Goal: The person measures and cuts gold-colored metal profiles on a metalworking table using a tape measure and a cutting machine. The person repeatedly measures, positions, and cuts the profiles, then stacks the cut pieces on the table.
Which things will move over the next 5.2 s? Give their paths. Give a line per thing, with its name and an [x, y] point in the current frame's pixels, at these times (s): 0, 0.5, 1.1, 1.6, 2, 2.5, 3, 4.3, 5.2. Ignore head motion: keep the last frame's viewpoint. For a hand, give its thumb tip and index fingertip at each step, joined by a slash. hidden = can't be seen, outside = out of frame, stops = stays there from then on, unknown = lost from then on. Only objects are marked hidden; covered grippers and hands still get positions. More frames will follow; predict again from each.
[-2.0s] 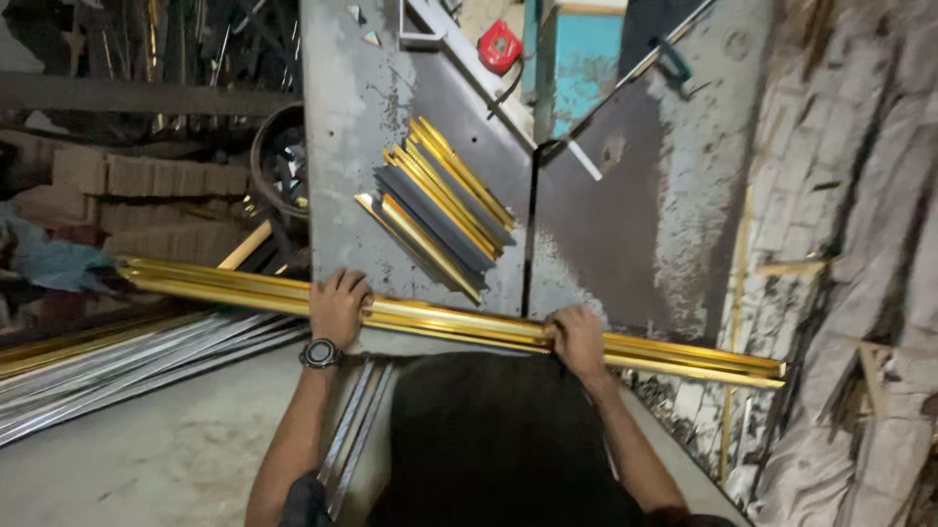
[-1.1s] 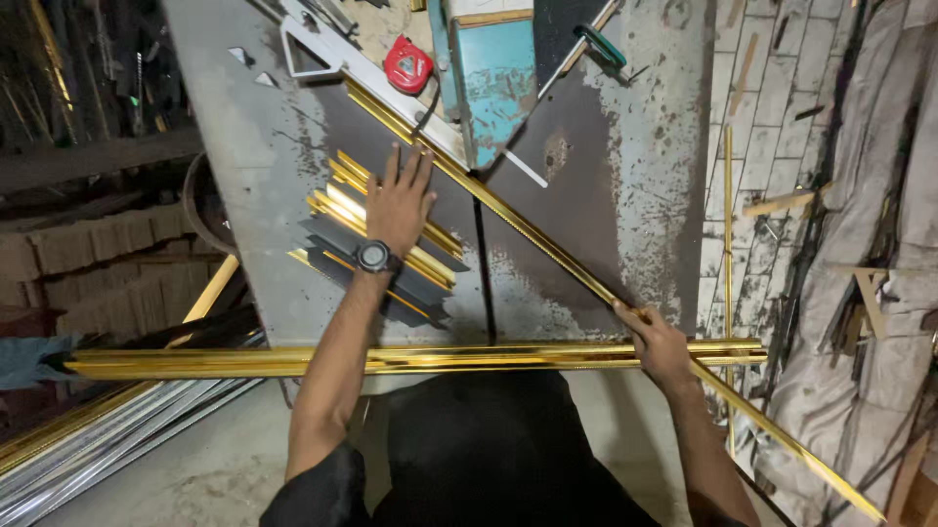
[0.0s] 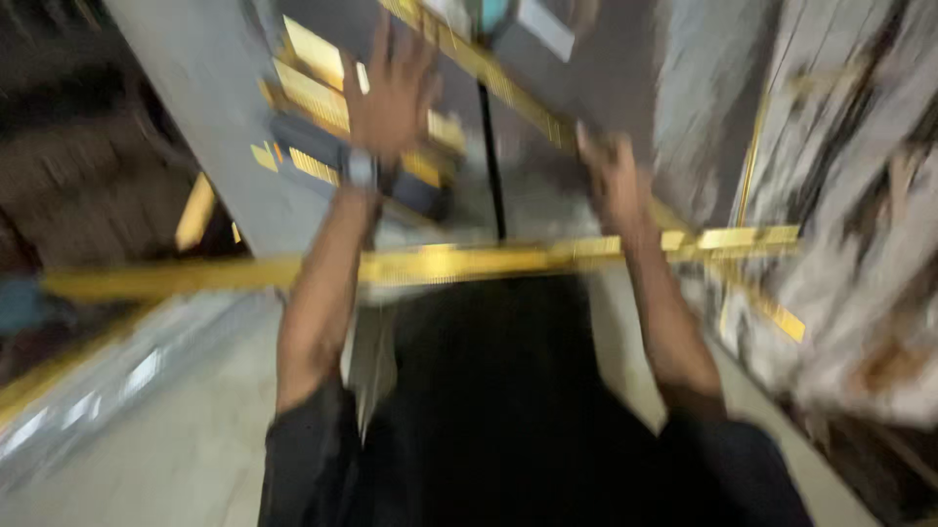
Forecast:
long gold profile strip: [594, 154] [661, 219] [584, 134] [640, 191] [510, 103] [464, 74] [529, 132] [396, 7] hidden
left hand: [438, 84]/[428, 39] [406, 75]/[395, 76] [437, 66]/[427, 33] [413, 105]/[405, 59] [421, 102]/[406, 49] [414, 84]/[411, 37] [422, 130]/[406, 88] [373, 98]/[372, 59] [389, 223]/[383, 193]
right hand: [607, 179]/[584, 144] [679, 243]/[687, 219] [571, 122]/[572, 105] [680, 237]/[691, 217] [572, 165]/[576, 149] [596, 190]/[603, 177] [604, 173]/[605, 169] [617, 174]/[613, 165] [542, 266]/[542, 253]

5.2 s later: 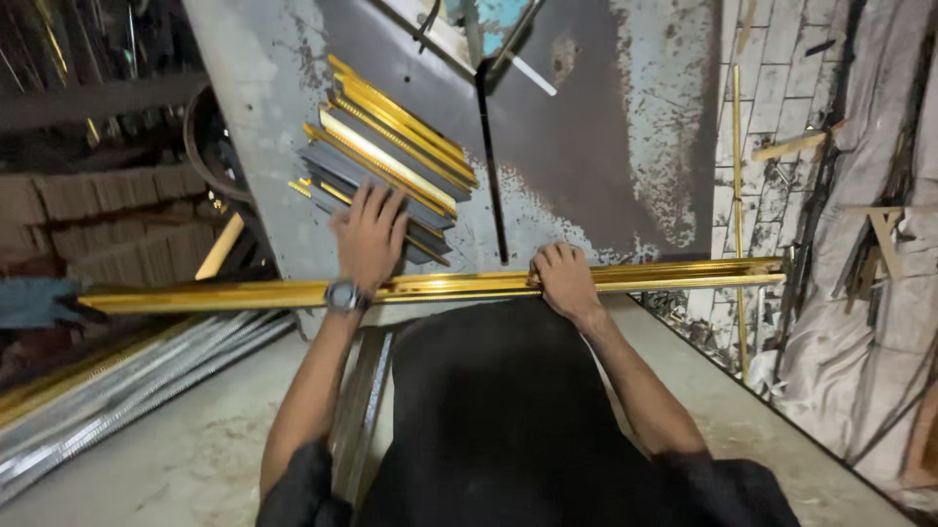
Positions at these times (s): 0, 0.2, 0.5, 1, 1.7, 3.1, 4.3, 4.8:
long gold profile strip: [440, 281] [457, 289] [518, 290] [621, 222] [661, 245] [598, 204] [481, 78] [556, 126]
left hand: [402, 220]/[399, 192] [351, 281]/[341, 261] [390, 255]/[379, 262] [454, 136]/[440, 107] [427, 94]/[421, 55] [432, 106]/[425, 67] [451, 93]/[447, 52] [431, 95]/[426, 62]
right hand: [536, 277]/[536, 264] [547, 280]/[550, 278] [614, 291]/[626, 288] [635, 245]/[626, 220] [671, 265]/[672, 246] [625, 228]/[627, 207] [550, 143]/[546, 118] [602, 167]/[607, 157]

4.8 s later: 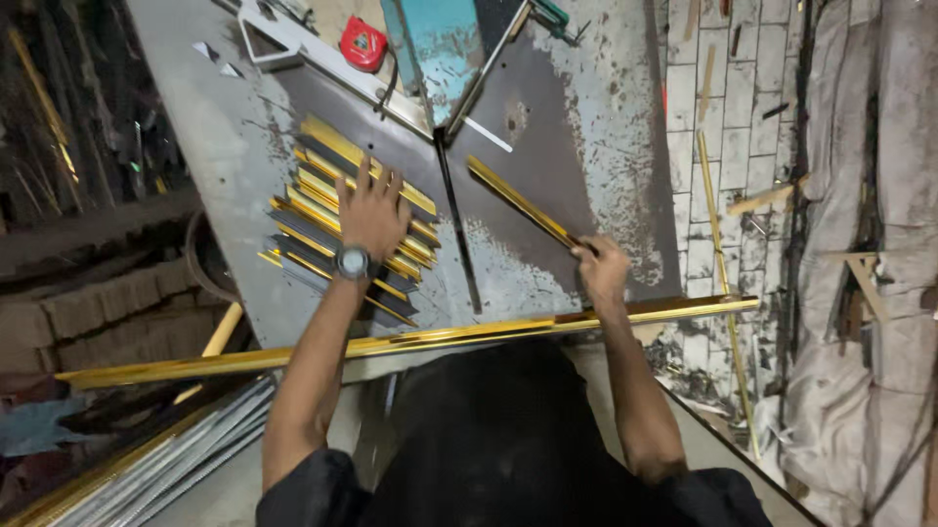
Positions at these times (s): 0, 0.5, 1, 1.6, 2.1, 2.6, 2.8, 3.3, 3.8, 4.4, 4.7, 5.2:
long gold profile strip: [528, 206] [403, 156] [389, 144] hidden hidden hidden hidden hidden hidden hidden hidden hidden
long gold profile strip: hidden hidden hidden hidden hidden hidden hidden hidden hidden [400, 374] [423, 344] [601, 281]
pile of short gold and grey profile pieces: [352, 227] [352, 227] [352, 227] [389, 252] [388, 245] [340, 252] [341, 252] [335, 268] [332, 278] [359, 244] stops
left hand: [403, 194]/[396, 163] [417, 191]/[399, 153] [401, 181]/[397, 146] [318, 163]/[297, 143] [294, 202]/[282, 184] [306, 295]/[279, 295] [312, 288]/[278, 296] [300, 295]/[280, 290] [274, 336]/[254, 325] [282, 396]/[284, 383] [372, 360]/[374, 352] [422, 222]/[413, 188]
right hand: [575, 243]/[578, 234] [471, 192]/[480, 183] [607, 263]/[606, 255] [540, 226]/[544, 212] [489, 270]/[489, 260] [351, 246]/[373, 196] [348, 255]/[372, 204] [338, 286]/[361, 230] [412, 281]/[410, 256] [496, 369]/[498, 358] [545, 366]/[541, 347] [610, 300]/[594, 275]

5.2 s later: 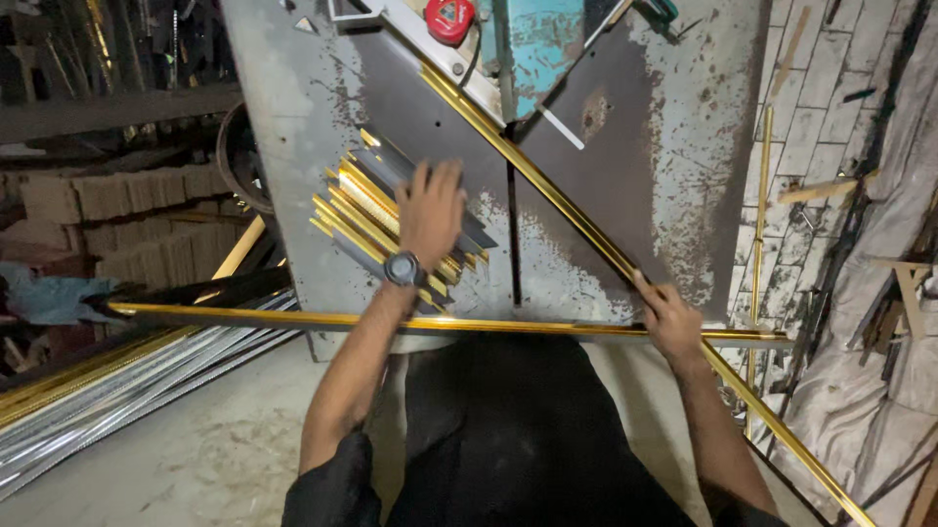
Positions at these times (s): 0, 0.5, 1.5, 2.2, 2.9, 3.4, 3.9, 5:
long gold profile strip: [638, 281] [592, 215] [586, 217] [620, 226] [647, 244] [510, 132] [587, 183] [446, 94]
left hand: [464, 197]/[460, 161] [455, 120]/[452, 79] [478, 137]/[472, 97] [476, 148]/[468, 106] [469, 162]/[459, 130] [476, 140]/[473, 103] [466, 169]/[456, 140] [456, 140]/[455, 102]
right hand: [644, 302]/[632, 274] [661, 292]/[661, 267] [620, 260]/[618, 231] [634, 251]/[632, 228] [680, 287]/[689, 265] [559, 189]/[561, 167] [631, 232]/[638, 227] [664, 251]/[661, 244]

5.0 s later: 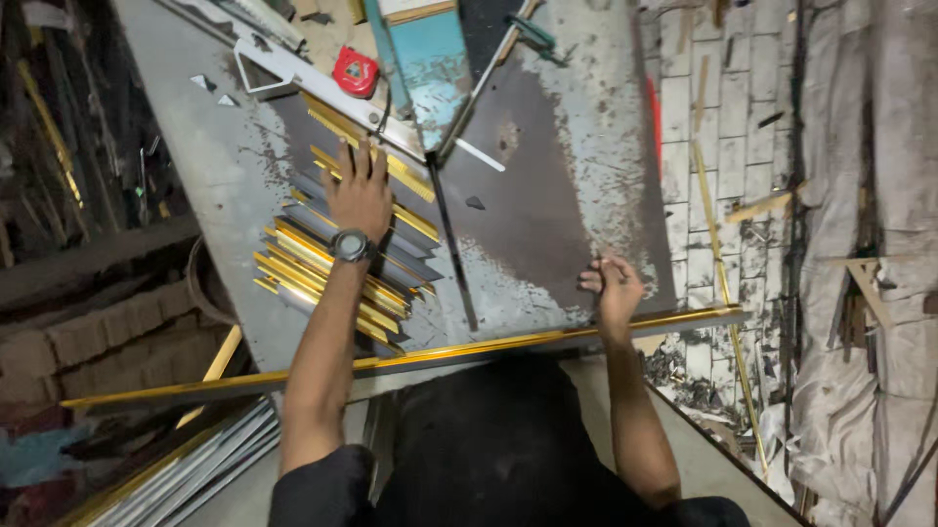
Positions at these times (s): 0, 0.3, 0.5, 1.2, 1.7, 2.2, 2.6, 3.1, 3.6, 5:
long gold profile strip: [425, 356] [425, 356] [425, 356] [450, 381] [438, 376] [578, 305] [604, 300] [554, 246] [651, 306] [568, 270]
long gold profile strip: [425, 365] [425, 365] [425, 365] [425, 365] [389, 375] [375, 366] [395, 351] stops
left hand: [387, 186]/[379, 152] [388, 195]/[378, 164] [384, 236]/[377, 202] [324, 409]/[321, 380] [298, 404]/[299, 383] [296, 371]/[287, 358] [339, 280]/[331, 262] [403, 182]/[391, 141] [388, 200]/[382, 169] [401, 210]/[380, 176]
right hand: [605, 258]/[602, 251] [544, 224]/[539, 217] [488, 185]/[504, 164] [504, 364]/[507, 352] [516, 361]/[522, 345] [680, 363]/[690, 344] [693, 369]/[704, 351] [662, 317]/[666, 304] [681, 321]/[682, 314] [614, 299]/[619, 294]

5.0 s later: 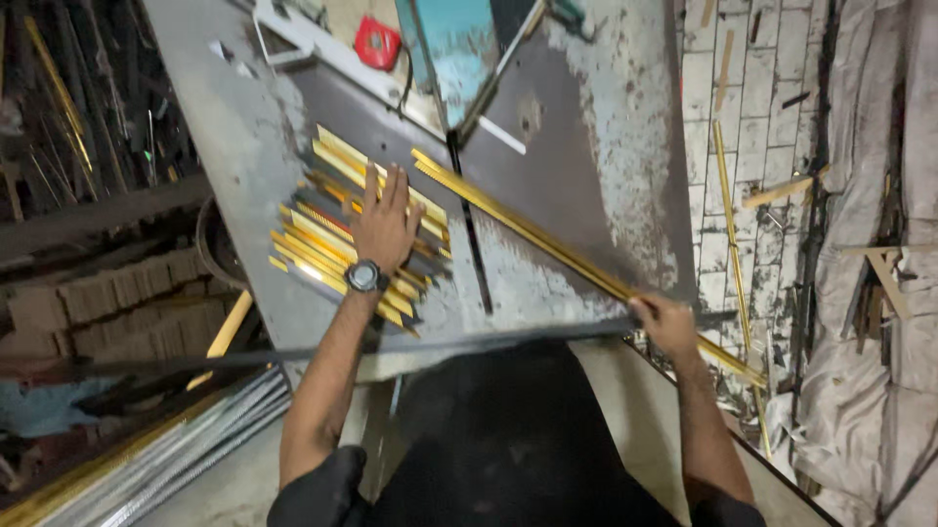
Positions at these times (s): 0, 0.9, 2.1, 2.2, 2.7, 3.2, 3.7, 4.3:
long gold profile strip: [586, 268] [551, 232] [488, 195] [459, 160] [388, 122] hidden hidden hidden
long gold profile strip: [410, 346] [410, 346] [410, 346] [410, 346] [410, 346] [410, 346] [391, 354] [399, 310]
left hand: [421, 202]/[401, 167] [421, 200]/[404, 165] [418, 191]/[404, 161] [422, 185]/[411, 151] [404, 155]/[396, 122] [411, 188]/[394, 157] [342, 370]/[328, 348] [469, 356]/[465, 353]
right hand: [631, 298]/[636, 293] [636, 294]/[642, 285] [549, 228]/[554, 222] [521, 201]/[526, 198] [581, 218]/[575, 209] [552, 238]/[546, 231] [525, 340]/[524, 308] [540, 370]/[528, 348]

